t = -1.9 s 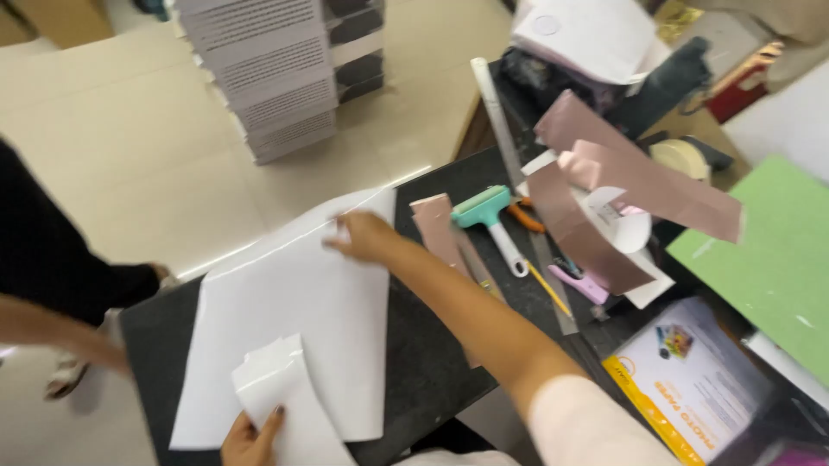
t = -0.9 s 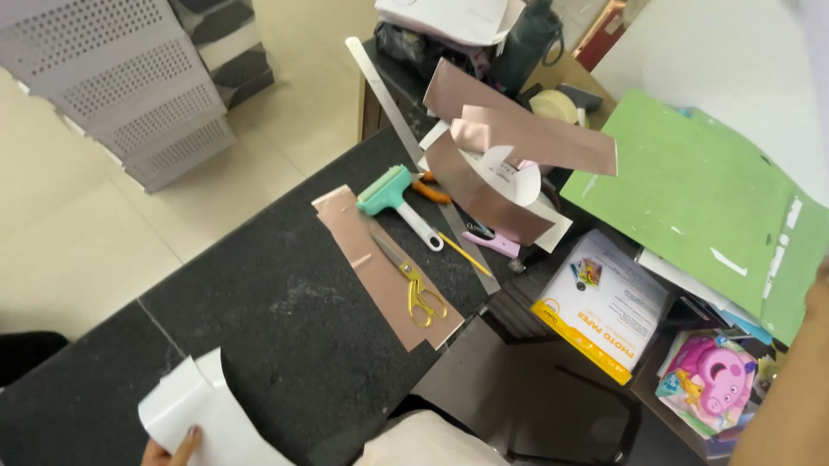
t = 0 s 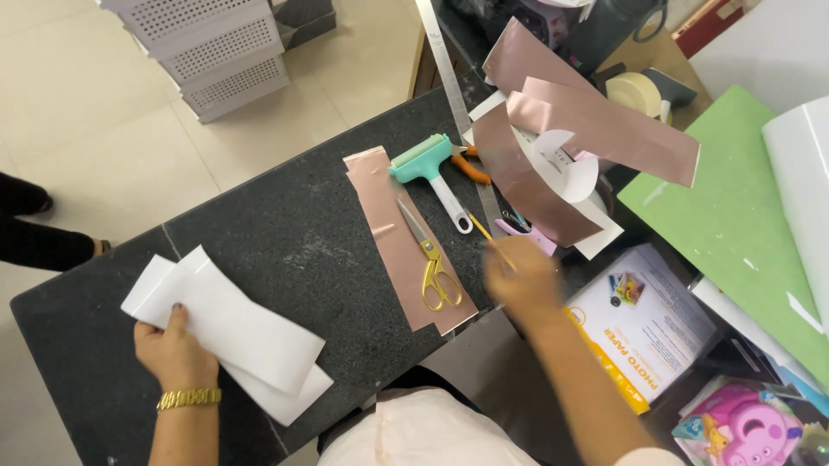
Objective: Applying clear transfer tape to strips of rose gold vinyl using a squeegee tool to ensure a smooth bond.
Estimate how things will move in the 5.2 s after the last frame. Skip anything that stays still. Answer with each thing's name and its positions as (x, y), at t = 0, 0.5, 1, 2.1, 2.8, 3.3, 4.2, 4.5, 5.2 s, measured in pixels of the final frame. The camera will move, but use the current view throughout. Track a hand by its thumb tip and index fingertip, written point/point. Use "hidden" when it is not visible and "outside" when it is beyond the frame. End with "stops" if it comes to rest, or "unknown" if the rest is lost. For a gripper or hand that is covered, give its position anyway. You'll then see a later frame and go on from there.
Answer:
white-backed tape strip: (233, 324) (173, 388) (148, 393) (244, 366) (253, 357) (139, 328) (409, 231) stops
white-backed tape strip: (282, 392) (235, 340) (247, 349) (322, 360) (319, 370) (330, 368) (462, 326) (448, 308) (388, 273)
gold-handled scissors: (431, 256) (425, 243) (454, 220) (473, 244) stops
rose gold vinyl strip: (398, 239) (398, 239) (398, 239) (307, 260) (295, 264) (295, 264) (298, 284) (293, 305) (232, 355)
left hand: (178, 306)/(165, 304) (115, 349)/(115, 349) (88, 365)/(74, 369) (235, 366)/(250, 345) (245, 358)/(251, 333) (132, 332)/(97, 319) (362, 251)/(333, 205) (328, 355)/(309, 311) (298, 399)/(259, 366)
right hand: (493, 250)/(488, 245) (420, 243)/(422, 220) (424, 253)/(440, 225) (342, 317)/(346, 275) (304, 383)/(299, 364) (324, 374)/(321, 343) (466, 319)/(472, 288) (461, 298)/(457, 275) (265, 372)/(247, 343)

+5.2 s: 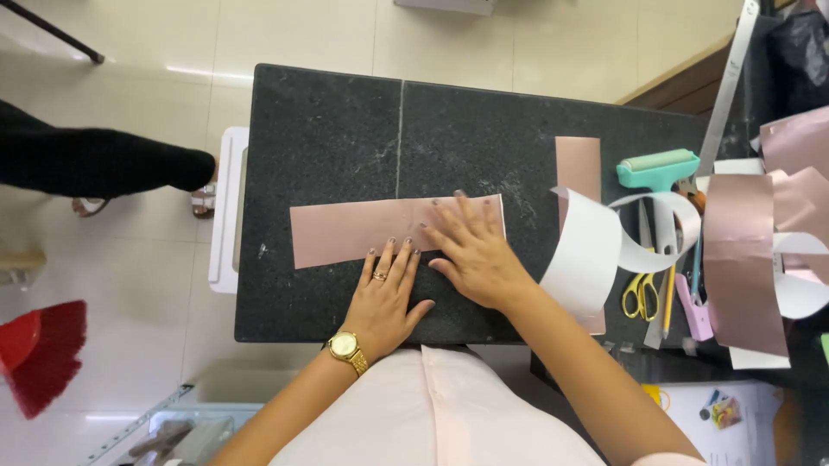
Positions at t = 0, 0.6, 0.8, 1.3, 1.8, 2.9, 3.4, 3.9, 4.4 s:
white-backed tape strip: (583, 256) (583, 256) (583, 256) (583, 256) (583, 256) (583, 256) (583, 256) (583, 256) (498, 294)
yellow and black squeegee: hidden (254, 150) (254, 150) (284, 164) (427, 215) (443, 214) (447, 261) (573, 270) (573, 270)
left hand: (434, 303)/(418, 255) (429, 302)/(417, 253) (391, 289)/(386, 254) (407, 296)/(405, 254) (424, 286)/(414, 237) (433, 283)/(411, 228) (434, 284)/(411, 231) (447, 270)/(445, 248) (507, 283)/(493, 210)
right hand: (428, 263)/(426, 230) (412, 235)/(410, 197) (423, 198)/(423, 160) (313, 191)/(305, 130) (436, 222)/(460, 191) (439, 218)/(467, 196) (441, 266)/(471, 248) (577, 296)/(624, 303) (467, 320)/(445, 303)

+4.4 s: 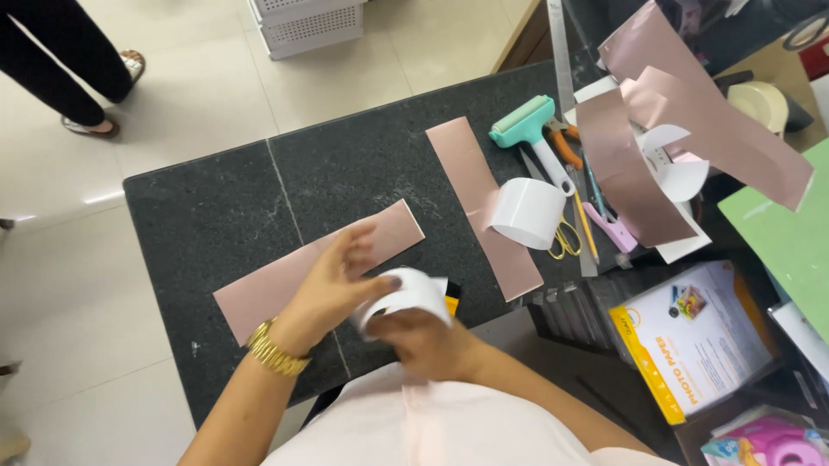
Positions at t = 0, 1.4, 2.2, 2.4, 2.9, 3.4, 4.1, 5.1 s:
white-backed tape strip: (404, 298) (352, 310) (300, 302) stops
left hand: (398, 286)/(371, 225) (286, 341)/(297, 332) (393, 262)/(386, 266) (386, 267)/(385, 266) (381, 266)/(384, 271) (382, 267)/(380, 267) stops
right hand: (391, 331)/(361, 326) (441, 270)/(443, 265) (387, 274)/(379, 261) (391, 266)/(381, 257) (389, 268)/(380, 264) (385, 263)/(382, 264) stops

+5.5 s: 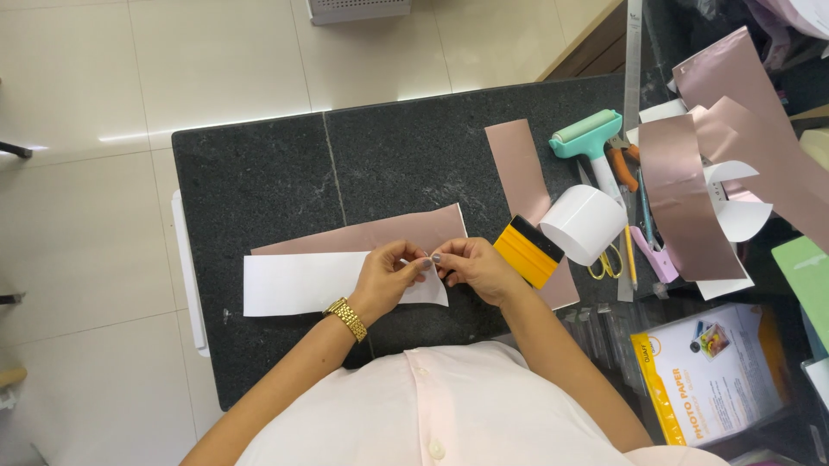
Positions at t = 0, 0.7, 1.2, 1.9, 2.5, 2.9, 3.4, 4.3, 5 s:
white-backed tape strip: (339, 281) (339, 279) (339, 280) (340, 280) (391, 254) (458, 194) (541, 175) stops
clear transfer tape strip: hidden hidden hidden hidden (429, 302) (270, 357) outside (381, 287) (355, 265)
left hand: (430, 260)/(425, 260) (437, 272)/(428, 264) (438, 278)/(429, 269) (426, 269)/(427, 267) (404, 316)/(404, 318) (119, 394)/(140, 405) (25, 443)/(35, 440) (356, 295)/(351, 249) (258, 285)/(257, 290)
right hand: (433, 259)/(431, 262) (429, 262)/(430, 265) (429, 268)/(430, 269) (434, 265)/(434, 268) (456, 220)/(456, 221) (552, 139)/(551, 139) (727, 114)/(725, 82) (460, 252)/(452, 281) (455, 235)/(468, 207)

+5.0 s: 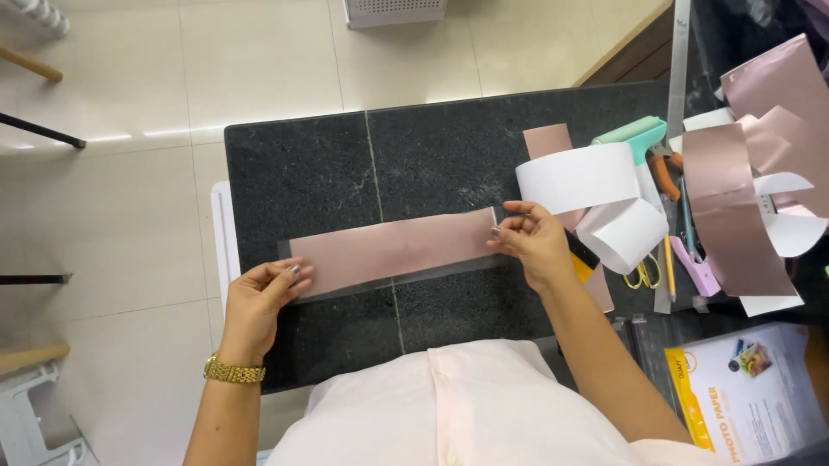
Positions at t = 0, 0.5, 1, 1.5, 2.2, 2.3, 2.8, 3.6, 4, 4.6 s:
left hand: (299, 271)/(299, 276) (304, 268)/(303, 273) (307, 266)/(306, 271) (308, 265)/(306, 270) (306, 264)/(304, 270) (307, 263)/(303, 269) (308, 265)/(301, 269) (320, 270)/(288, 257) (432, 306)/(426, 253) (374, 316)/(311, 272)
right hand: (490, 233)/(505, 206) (480, 231)/(494, 203) (481, 231)/(495, 203) (481, 230)/(495, 204) (480, 231)/(494, 208) (480, 230)/(495, 209) (482, 230)/(494, 210) (462, 232)/(467, 202) (389, 286)/(394, 239) (444, 271)/(471, 226)

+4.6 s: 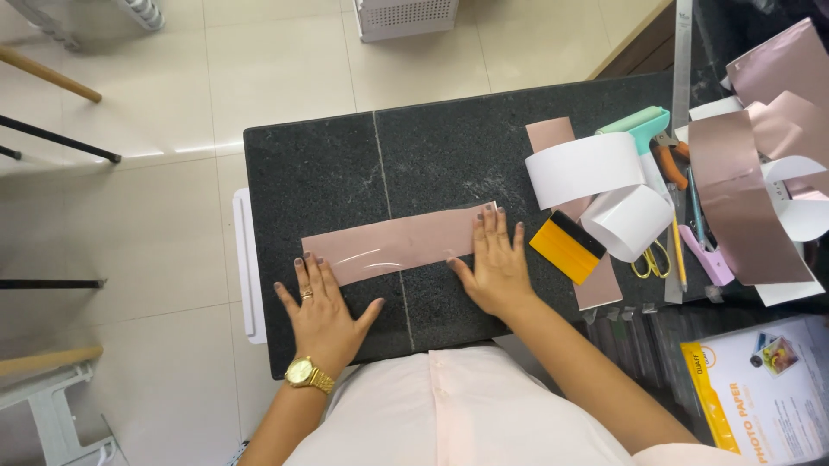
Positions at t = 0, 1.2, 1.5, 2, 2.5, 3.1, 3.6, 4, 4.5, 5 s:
rose gold vinyl strip: (400, 245) (400, 245) (400, 245) (400, 245) (400, 245) (400, 245) (405, 241) (474, 184) (343, 228) (340, 235)
yellow and black squeegee: (567, 247) (556, 243) (465, 265) (426, 237) (464, 234) (528, 231) (520, 233) (546, 227) (453, 229) (360, 230)
clear transfer tape strip: (400, 245) (400, 245) (400, 245) (400, 245) (400, 245) (400, 245) (405, 241) (474, 184) (343, 228) (340, 235)
left hand: (382, 303)/(323, 262) (360, 271)/(338, 240) (358, 272)/(338, 238) (359, 272)/(338, 237) (358, 272)/(338, 237) (356, 288)/(326, 232) (441, 251)/(435, 193) (453, 197)/(459, 195) (326, 220)/(251, 198) (314, 223)/(303, 199)
right hand: (449, 261)/(475, 218) (548, 268)/(579, 219) (464, 296)/(480, 240) (422, 252)/(434, 211) (456, 232)/(492, 211) (525, 225)/(559, 206) (514, 235)/(524, 205) (546, 226)/(563, 205) (477, 228)/(461, 224) (366, 238)/(357, 242)

